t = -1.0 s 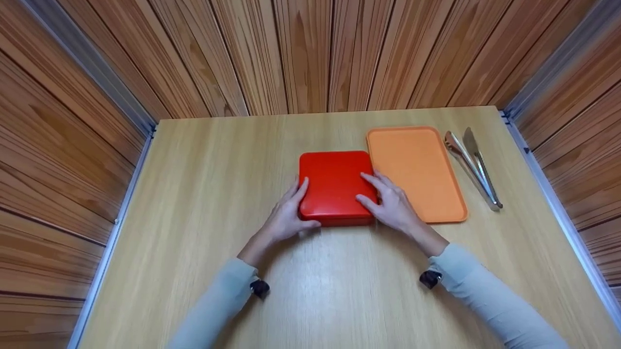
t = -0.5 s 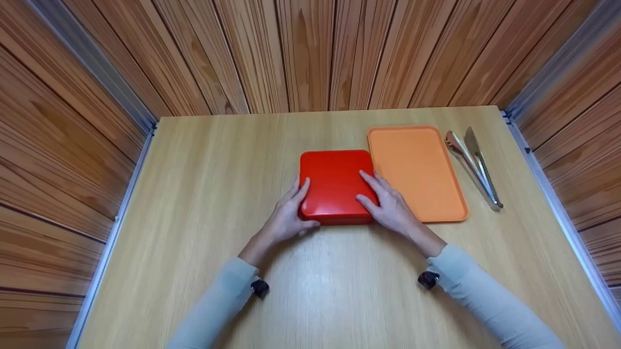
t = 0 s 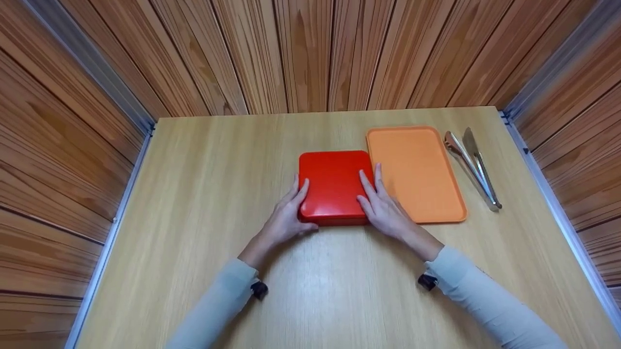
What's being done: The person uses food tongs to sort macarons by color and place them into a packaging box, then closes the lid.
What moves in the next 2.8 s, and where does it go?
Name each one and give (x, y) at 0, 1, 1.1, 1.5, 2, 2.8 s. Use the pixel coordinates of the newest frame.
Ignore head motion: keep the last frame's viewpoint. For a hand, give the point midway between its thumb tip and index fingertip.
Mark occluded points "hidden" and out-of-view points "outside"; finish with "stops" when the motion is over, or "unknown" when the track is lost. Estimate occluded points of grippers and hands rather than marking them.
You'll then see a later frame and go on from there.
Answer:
left hand: (318, 201) (319, 173) (319, 170) stops
right hand: (363, 185) (360, 170) (359, 166) (354, 160) (353, 160) unknown

